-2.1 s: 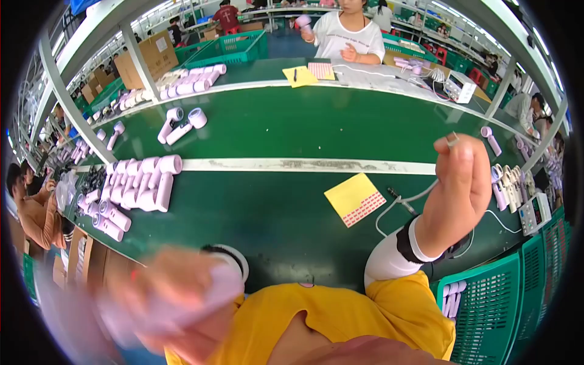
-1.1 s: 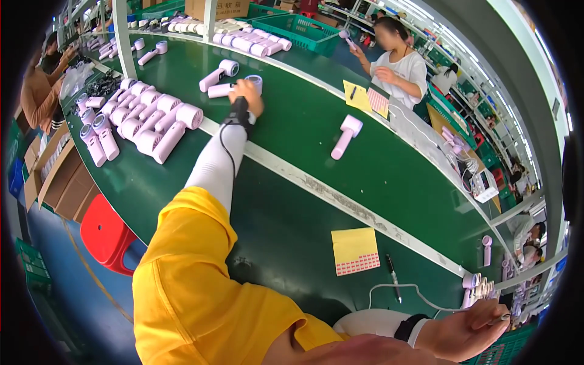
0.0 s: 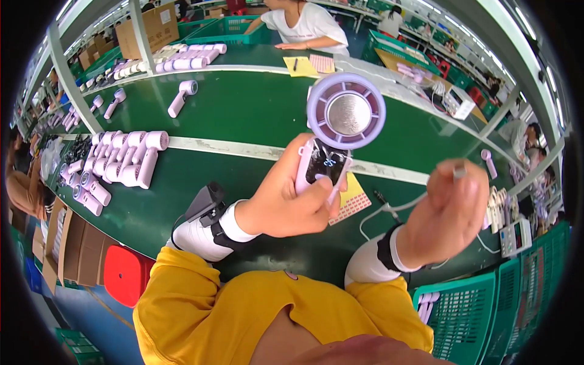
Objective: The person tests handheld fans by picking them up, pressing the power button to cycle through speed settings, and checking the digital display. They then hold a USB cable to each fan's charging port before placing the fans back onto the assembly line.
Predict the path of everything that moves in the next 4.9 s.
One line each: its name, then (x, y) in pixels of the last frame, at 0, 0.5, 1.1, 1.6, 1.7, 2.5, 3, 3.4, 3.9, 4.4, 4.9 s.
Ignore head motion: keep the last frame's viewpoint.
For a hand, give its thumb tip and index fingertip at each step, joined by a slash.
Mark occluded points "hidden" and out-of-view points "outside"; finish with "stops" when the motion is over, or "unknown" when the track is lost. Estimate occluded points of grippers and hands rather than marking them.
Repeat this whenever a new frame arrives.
lilac handheld fan: (334, 144) (343, 166) (336, 163) (322, 150) (325, 152) (333, 160) (333, 160) (337, 163) stops
white USB cable: (415, 201) (393, 192) (360, 186) (351, 189) (349, 191) (360, 185) (364, 183) (367, 183) (368, 184) (369, 184) (366, 193)
left hand: (329, 187)/(338, 145) (326, 214)/(340, 163) (320, 211)/(332, 164) (315, 198)/(335, 153) (312, 201)/(334, 153) (314, 209)/(334, 168) (318, 207)/(333, 161) (318, 210)/(336, 168) (319, 209)/(337, 166) (326, 211)/(340, 167) (324, 219)/(341, 177)
right hand: (474, 181)/(450, 165) (431, 143)/(415, 139) (385, 135)/(368, 134) (378, 134)/(357, 126) (378, 132)/(355, 122) (392, 137)/(379, 117) (391, 134)/(382, 114) (395, 135)/(386, 115) stops

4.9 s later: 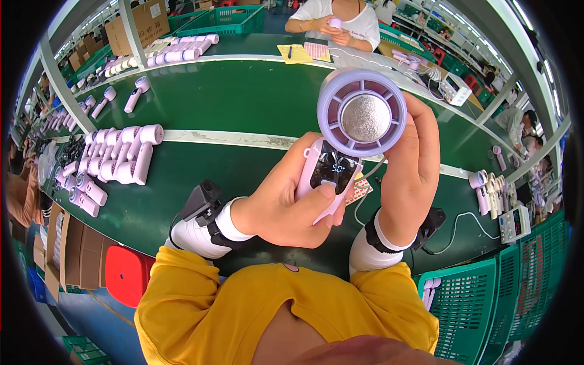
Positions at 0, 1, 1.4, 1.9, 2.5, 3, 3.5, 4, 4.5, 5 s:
lilac handheld fan: (346, 148) (352, 156) (386, 164) (348, 166) (361, 150) (346, 166) (349, 163) (341, 157) (369, 153) (130, 217)
white USB cable: (375, 176) (367, 199) (376, 215) (363, 228) (366, 206) (359, 229) (391, 108) (380, 102) (425, 99) (396, 172)
left hand: (331, 205)/(348, 161) (329, 205)/(349, 155) (334, 199)/(346, 169) (329, 192)/(333, 153) (347, 194)/(351, 149) (336, 195)/(337, 154) (349, 230)/(338, 143) (343, 217)/(327, 140) (347, 203)/(369, 174) (179, 254)/(250, 185)

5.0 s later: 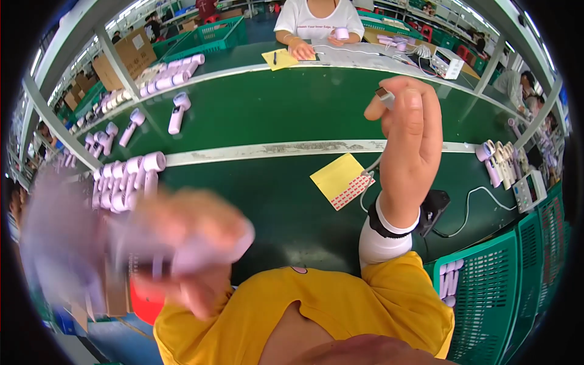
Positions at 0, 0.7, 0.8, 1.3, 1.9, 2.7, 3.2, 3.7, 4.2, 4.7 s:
lilac handheld fan: (123, 242) (179, 176) (266, 144) (292, 133) (289, 130) (282, 119) stops
white USB cable: (374, 165) (306, 160) (307, 163) (341, 215) (336, 214) (383, 183) stops
left hand: (167, 269)/(215, 204) (195, 242)/(210, 178) (238, 164)/(268, 131) (280, 188)/(286, 119) (289, 190)/(269, 109) (274, 176)/(271, 98) (275, 175)/(265, 96) unknown
right hand: (399, 95)/(390, 87) (317, 164)/(320, 164) (312, 172)/(317, 177) (316, 172)/(325, 178) (313, 163)/(317, 169) (407, 122)/(396, 127) (410, 123)/(398, 126) (414, 126)/(398, 130) stops

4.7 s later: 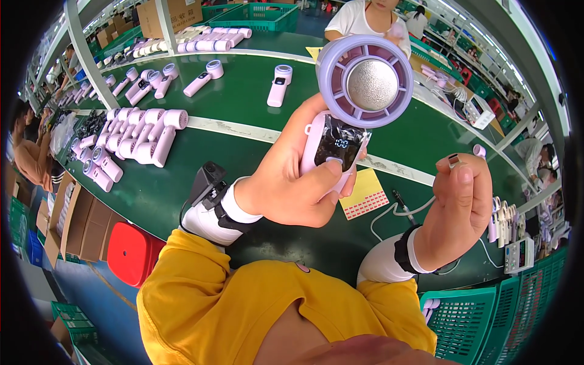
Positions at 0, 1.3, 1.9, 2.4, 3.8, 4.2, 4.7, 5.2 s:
lilac handheld fan: (349, 120) (135, 208) (364, 110) (380, 108) stops
lilac handheld fan: (203, 78) (203, 78) (203, 78) (203, 78) (206, 71) (241, 74) (468, 93) (477, 136)
lilac handheld fan: (166, 80) (166, 80) (166, 80) (166, 80) (198, 78) (229, 84) (492, 25) (442, 14)
white USB cable: (423, 207) (450, 205) (458, 222) (463, 220) (426, 197) (424, 198) (400, 145) (455, 159)
left hand: (332, 174)/(343, 92) (135, 260)/(105, 165) (370, 129)/(368, 118) (349, 101)/(343, 94) (214, 84)/(204, 87) (250, 96)/(240, 94) (358, 134)/(354, 104) (322, 102)/(313, 56)
right hand: (465, 169)/(450, 166) (494, 172)/(478, 153) (538, 240)/(533, 227) (539, 235)/(531, 220) (523, 178)/(504, 189) (498, 182)/(487, 177) (381, 123)/(394, 111) (437, 136)/(416, 123)

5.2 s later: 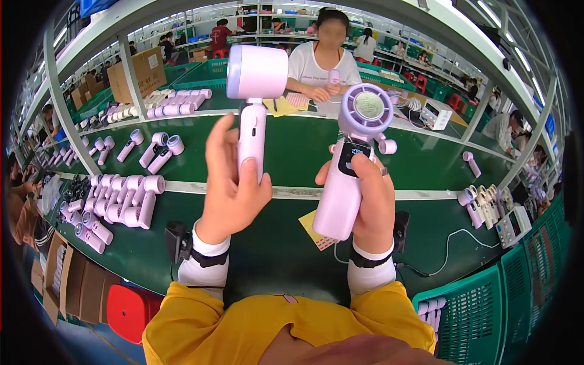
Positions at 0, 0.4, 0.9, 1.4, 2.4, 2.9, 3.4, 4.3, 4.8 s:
lilac handheld fan: (356, 153) (325, 166) (318, 167) (232, 240) (173, 219) (158, 206) stops
lilac handheld fan: (255, 108) (212, 155) (192, 164) (143, 147) (164, 112) (152, 118) (132, 130) (254, 169) (295, 179)
white USB cable: (383, 172) (369, 173) (367, 183) (275, 202) (202, 214) (180, 195) (205, 189) (311, 202) (349, 136)
left hand: (260, 158)/(248, 123) (256, 163)/(257, 143) (247, 183)/(241, 138) (210, 179)/(179, 134) (229, 159)/(207, 165) (213, 158)/(185, 162) (192, 158)/(166, 117) (273, 215)/(271, 156) (292, 230)/(295, 176)
right hand: (359, 159)/(341, 154) (342, 171)/(321, 157) (335, 187)/(319, 161) (257, 201)/(253, 186) (198, 222)/(197, 212) (179, 205)/(178, 196) (200, 196)/(198, 180) (338, 158)/(327, 139) (363, 153)/(345, 131)

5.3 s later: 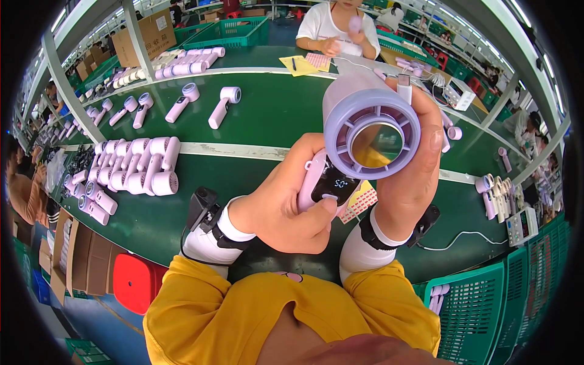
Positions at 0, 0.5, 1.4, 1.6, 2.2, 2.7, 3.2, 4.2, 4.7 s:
lilac handheld fan: (356, 148) (354, 154) (351, 170) (326, 189) (329, 176) stops
lilac handheld fan: (224, 106) (224, 106) (224, 106) (224, 106) (260, 99) (288, 121) (286, 163) (298, 152) (306, 150)
white USB cable: (404, 89) (404, 94) (399, 172) (410, 185) (416, 190) (407, 189) (400, 196) (398, 191) (403, 190)
left hand: (329, 211)/(342, 141) (331, 214)/(345, 145) (342, 189)/(351, 169) (330, 194)/(330, 186) (258, 114)/(250, 114) (321, 151)/(327, 116) (307, 189)/(305, 140) (310, 186)/(312, 145) (317, 184)/(317, 144)
right hand: (439, 130)/(400, 85) (436, 129)/(395, 87) (436, 119)/(427, 105) (472, 139)/(461, 120) (501, 177)/(482, 148) (486, 167)/(465, 141) (468, 170)/(452, 146) (468, 166)/(451, 140) (477, 173)/(458, 143)

